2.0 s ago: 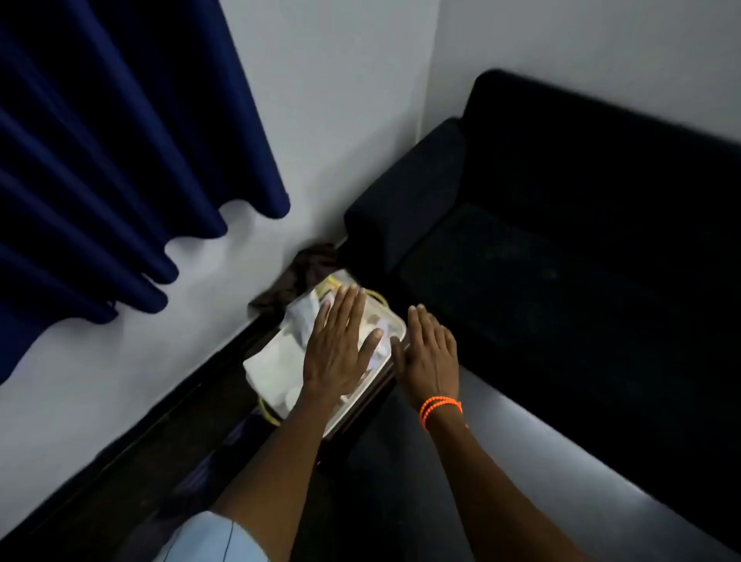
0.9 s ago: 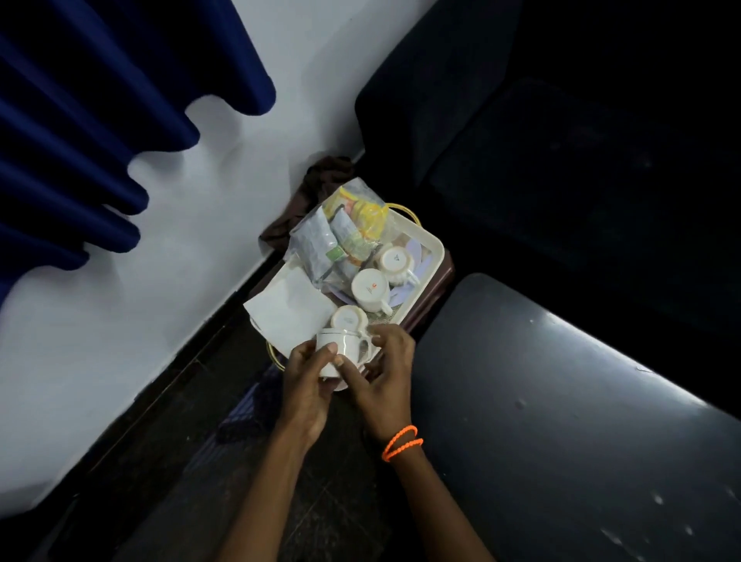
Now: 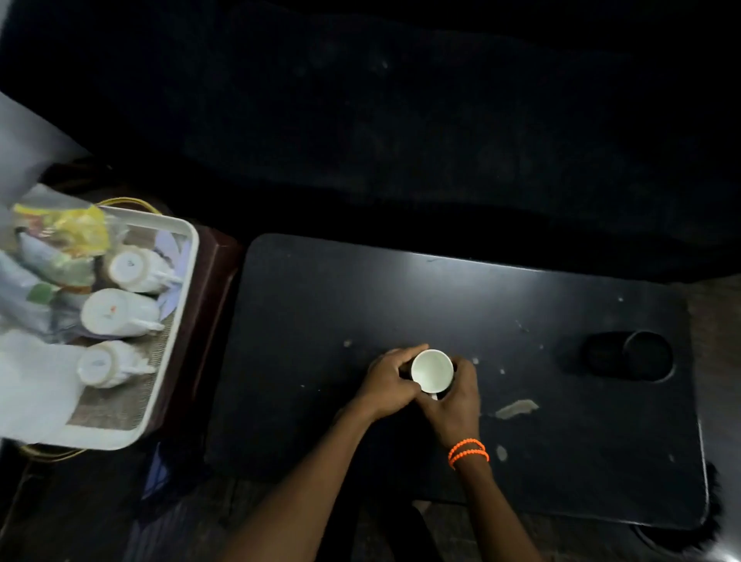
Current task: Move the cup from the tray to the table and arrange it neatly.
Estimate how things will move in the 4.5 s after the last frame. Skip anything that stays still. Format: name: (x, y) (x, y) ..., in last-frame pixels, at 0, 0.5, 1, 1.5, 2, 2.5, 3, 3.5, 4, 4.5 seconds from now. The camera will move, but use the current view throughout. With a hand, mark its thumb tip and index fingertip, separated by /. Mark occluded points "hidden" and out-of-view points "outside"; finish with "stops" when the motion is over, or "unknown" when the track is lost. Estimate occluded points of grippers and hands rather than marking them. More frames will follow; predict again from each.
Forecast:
small white patterned teacup: (108, 364) (108, 364) (113, 359) (111, 378) (318, 376) (388, 387) (410, 392) stops
left hand: (418, 392)/(426, 349) (363, 369)/(352, 326) (79, 357)/(70, 364) (89, 364)/(108, 374) (312, 394)/(305, 369) (403, 412)/(376, 385) (429, 418)/(394, 390) (306, 348)/(287, 341) (71, 309)/(92, 315) (83, 321)/(112, 320)
right hand: (413, 392)/(440, 367) (389, 367)/(455, 337) (127, 389)/(145, 361) (111, 380)/(117, 363) (317, 396)/(326, 372) (394, 417)/(403, 400) (417, 423)/(421, 418) (311, 419)/(310, 404) (130, 362)/(145, 306) (144, 344)/(153, 313)

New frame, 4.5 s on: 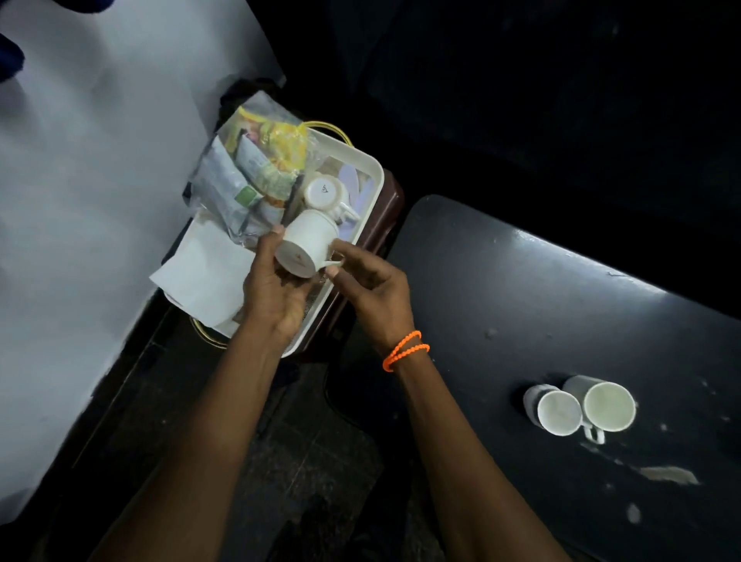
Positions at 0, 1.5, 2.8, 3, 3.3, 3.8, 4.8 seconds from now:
plain white mug: (307, 243) (542, 370) stops
small white patterned teacup: (326, 197) (326, 197) (336, 208) (428, 239) (557, 291) (593, 340) (591, 350)
left hand: (283, 234)/(296, 240) (528, 395)/(530, 346) (331, 204)/(330, 199) (424, 247)/(413, 228) (542, 317)/(534, 282) (567, 341)/(583, 324) (542, 435)/(552, 438)
right hand: (332, 274)/(343, 246) (555, 373)/(536, 337) (370, 245)/(365, 228) (449, 230)/(451, 219) (551, 300)/(561, 277) (565, 350)/(603, 326) (617, 462)/(620, 449)

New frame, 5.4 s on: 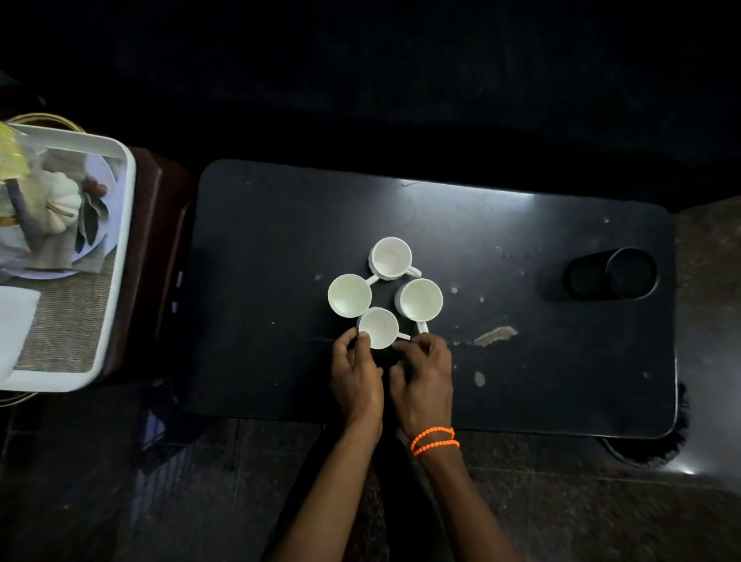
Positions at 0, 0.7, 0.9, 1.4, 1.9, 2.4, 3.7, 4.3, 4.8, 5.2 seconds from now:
plain white mug: (418, 300) (418, 300) (418, 300) (418, 300) (418, 300) (418, 300) (472, 398) (460, 406) stops
small white patterned teacup: (377, 328) (373, 339) (368, 357) (355, 400) stops
left hand: (359, 335)/(355, 327) (356, 328)/(367, 316) (350, 348)/(359, 335) (316, 383)/(348, 374) (315, 376)/(346, 371) (386, 292)/(404, 298) (447, 394)/(461, 377) (437, 402)/(442, 383) (427, 353)/(406, 333) (398, 223)/(388, 255)
right hand: (401, 370)/(395, 344) (380, 368)/(387, 325) (370, 388)/(380, 345) (363, 432)/(368, 386) (363, 423)/(369, 379) (454, 279)/(439, 278) (505, 392)/(481, 393) (488, 402)/(471, 394) (493, 345)/(477, 348) (419, 267)/(396, 284)

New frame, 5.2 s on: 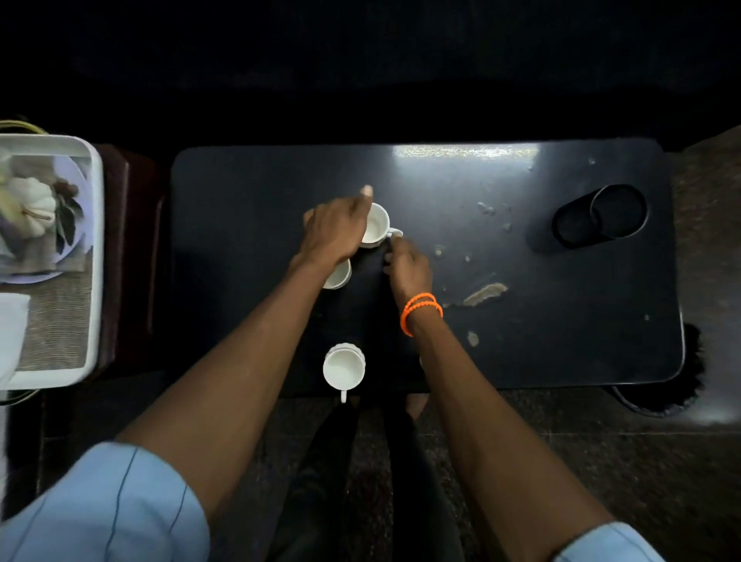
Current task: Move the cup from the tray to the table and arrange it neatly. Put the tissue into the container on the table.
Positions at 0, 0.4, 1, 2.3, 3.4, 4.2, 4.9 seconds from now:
small white patterned teacup: (373, 226) (427, 244) (431, 271) stops
white paper tissue: (12, 336) (12, 336) (12, 336) (12, 336) (12, 336) (12, 336) outside
left hand: (365, 186)/(363, 222) (427, 224)/(403, 251) (392, 233)/(422, 282) (313, 246)/(324, 250) (298, 244)/(320, 251) (193, 258)/(232, 254) outside
right hand: (394, 231)/(374, 250) (448, 222)/(418, 240) (459, 240)/(430, 257) (347, 253)/(335, 246) (349, 255)/(337, 245) (310, 236)/(320, 221) outside/(11, 281)

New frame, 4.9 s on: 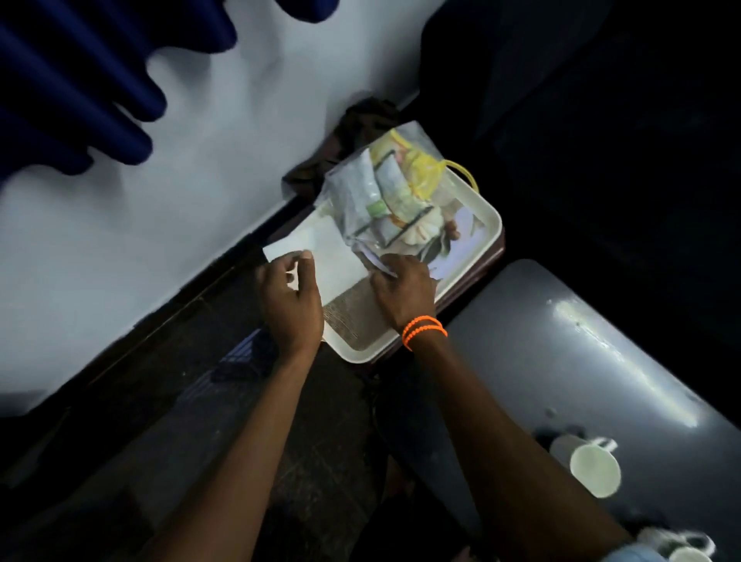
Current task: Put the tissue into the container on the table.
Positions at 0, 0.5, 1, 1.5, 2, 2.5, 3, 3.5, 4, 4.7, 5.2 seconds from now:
white paper tissue: (324, 255) (314, 262) (394, 258) (533, 338) outside outside outside outside outside outside outside
left hand: (304, 257)/(303, 262) (288, 272)/(284, 281) (327, 262)/(355, 259) (571, 344)/(563, 340) outside outside outside outside outside outside outside
right hand: (374, 275)/(381, 264) (329, 273)/(341, 262) (414, 276)/(412, 256) (594, 367)/(615, 346) outside outside outside outside outside outside outside

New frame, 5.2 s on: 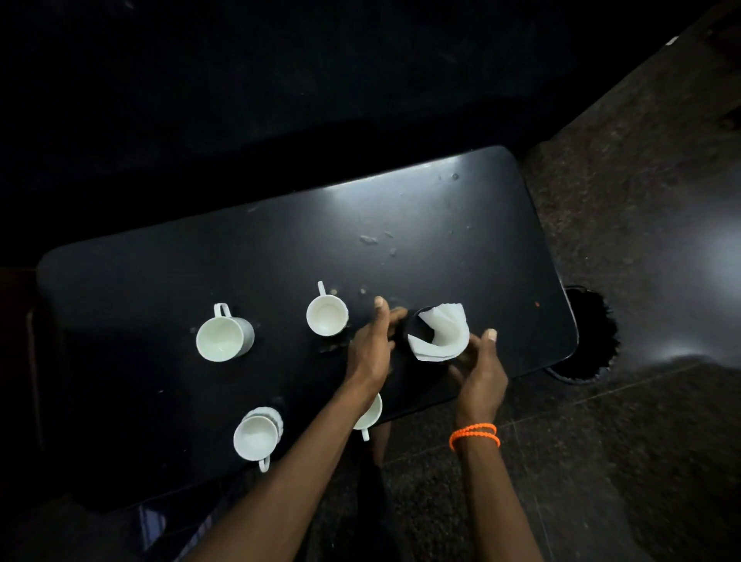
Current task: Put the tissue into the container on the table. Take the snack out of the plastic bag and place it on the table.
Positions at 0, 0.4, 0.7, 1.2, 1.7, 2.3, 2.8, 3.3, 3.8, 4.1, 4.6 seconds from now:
white paper tissue: (441, 334) (428, 325) stops
clear zip bag of snacks: outside outside outside outside outside outside (6, 346) (82, 358) (67, 351) (21, 375) (63, 377)
left hand: (379, 299)/(408, 310) (306, 246)/(340, 248) (80, 247)/(149, 239) outside outside outside outside (31, 352)/(68, 346) (43, 375)/(23, 365) outside outside
right hand: (490, 333)/(460, 334) (425, 200)/(433, 200) (146, 171)/(188, 159) outside outside outside outside (46, 328)/(71, 343) (45, 343)/(41, 370) outside (11, 348)/(48, 338)

